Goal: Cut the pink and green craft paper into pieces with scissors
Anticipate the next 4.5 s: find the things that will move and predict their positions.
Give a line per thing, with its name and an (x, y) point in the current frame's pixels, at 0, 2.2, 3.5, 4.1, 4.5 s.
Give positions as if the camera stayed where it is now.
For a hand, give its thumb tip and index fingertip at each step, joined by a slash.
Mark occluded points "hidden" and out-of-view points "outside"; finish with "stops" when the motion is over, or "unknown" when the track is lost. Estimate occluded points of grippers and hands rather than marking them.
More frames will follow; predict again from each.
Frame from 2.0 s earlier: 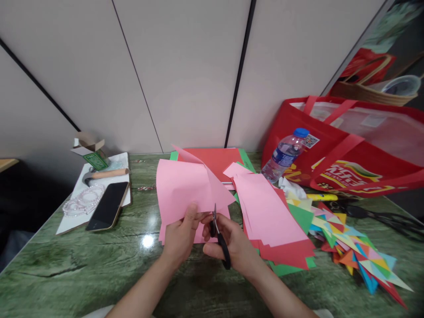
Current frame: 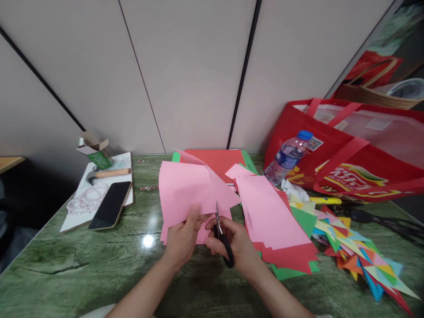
right hand: (204, 242)/(208, 232) (202, 243)/(210, 230) (204, 235)/(209, 232) (217, 257)/(212, 244) (217, 244)/(208, 207)

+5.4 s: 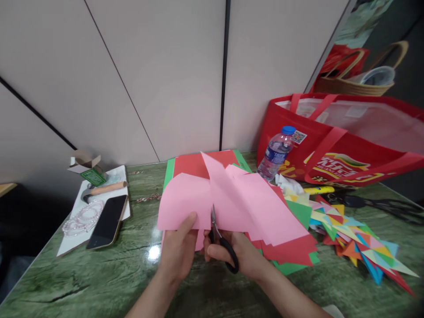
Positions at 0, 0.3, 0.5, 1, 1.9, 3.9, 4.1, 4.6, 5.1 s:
black-handled scissors: (220, 240) (223, 234) (223, 234) (222, 234) (220, 234) (222, 234) stops
pink paper sheet: (197, 201) (198, 208) (198, 209) (197, 210) (195, 210) hidden (195, 208) (197, 206) (198, 206)
left hand: (197, 213)/(199, 214) (204, 217)/(200, 210) stops
right hand: (206, 250)/(207, 243) (207, 238)/(203, 226) (206, 237)/(203, 220) (206, 239)/(204, 217) (204, 240)/(207, 228) (203, 238)/(216, 246) (203, 239)/(215, 246) (204, 237)/(215, 242) (205, 235)/(210, 234)

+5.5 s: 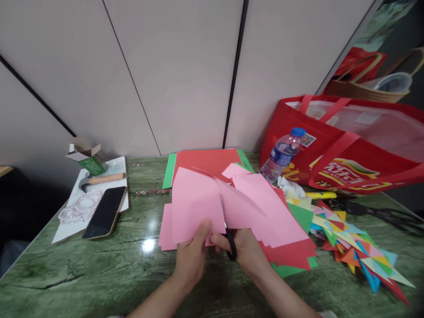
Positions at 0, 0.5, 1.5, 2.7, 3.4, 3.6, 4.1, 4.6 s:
black-handled scissors: (227, 231) (229, 229) (229, 228) (229, 227) (237, 215) (240, 207) (250, 206) (253, 202)
pink paper sheet: (202, 202) (204, 202) (203, 202) hidden (159, 194) (167, 191) (169, 179) (217, 199)
pink paper offcut: hidden hidden hidden hidden (220, 199) (216, 247) (207, 216) (228, 228)
right hand: (206, 236)/(219, 247) (211, 232)/(220, 253) (211, 233)/(224, 248) (213, 232)/(221, 248) (241, 206)/(227, 207) (245, 196)/(226, 201) (232, 205)/(238, 198) (241, 197)/(242, 198)

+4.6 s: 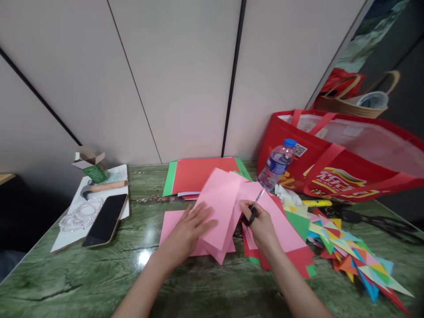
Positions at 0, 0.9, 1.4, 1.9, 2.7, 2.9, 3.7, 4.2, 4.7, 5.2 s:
black-handled scissors: (252, 209) (271, 203) (246, 213) (245, 213) (244, 215) (242, 217) (253, 213) (257, 212) (267, 209) (215, 248)
pink paper sheet: (217, 205) (261, 220) stops
creased pink paper sheet: (174, 225) (174, 225) (199, 227) (197, 205) (210, 213) (210, 214) (206, 209) (208, 205) (200, 185) (182, 171)
left hand: (194, 229)/(219, 222) (196, 261)/(204, 221) (200, 248)/(203, 222) (181, 204)/(187, 207) (192, 210)/(211, 207) (199, 219)/(219, 210) (208, 223)/(199, 203) (197, 213)/(200, 211) (176, 199)/(177, 197) (158, 193)/(160, 190)
right hand: (240, 204)/(242, 205) (260, 204)/(263, 193) (236, 216)/(237, 205) (228, 217)/(235, 205) (225, 220)/(233, 211) (223, 222)/(229, 213) (234, 212)/(242, 208) (239, 208)/(248, 206) (251, 202)/(253, 198) (203, 263)/(204, 245)

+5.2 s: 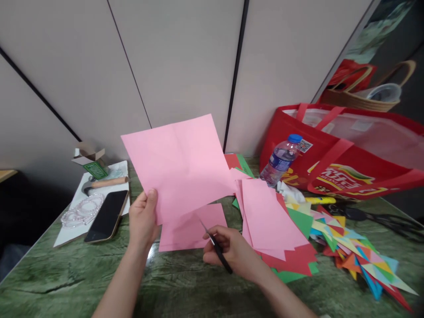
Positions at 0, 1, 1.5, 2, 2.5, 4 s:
black-handled scissors: (216, 246) (221, 239) stops
creased pink paper sheet: (182, 168) (192, 173) (190, 166) (193, 178) (193, 179) (193, 172)
left hand: (158, 190)/(160, 187) (168, 194)/(170, 192) (161, 199)/(167, 199) (170, 194)/(172, 193) (168, 195)/(170, 204) (165, 200)/(170, 206)
right hand: (203, 260)/(205, 242) (210, 245)/(207, 234) (212, 249)/(208, 234) (212, 243)/(208, 233) stops

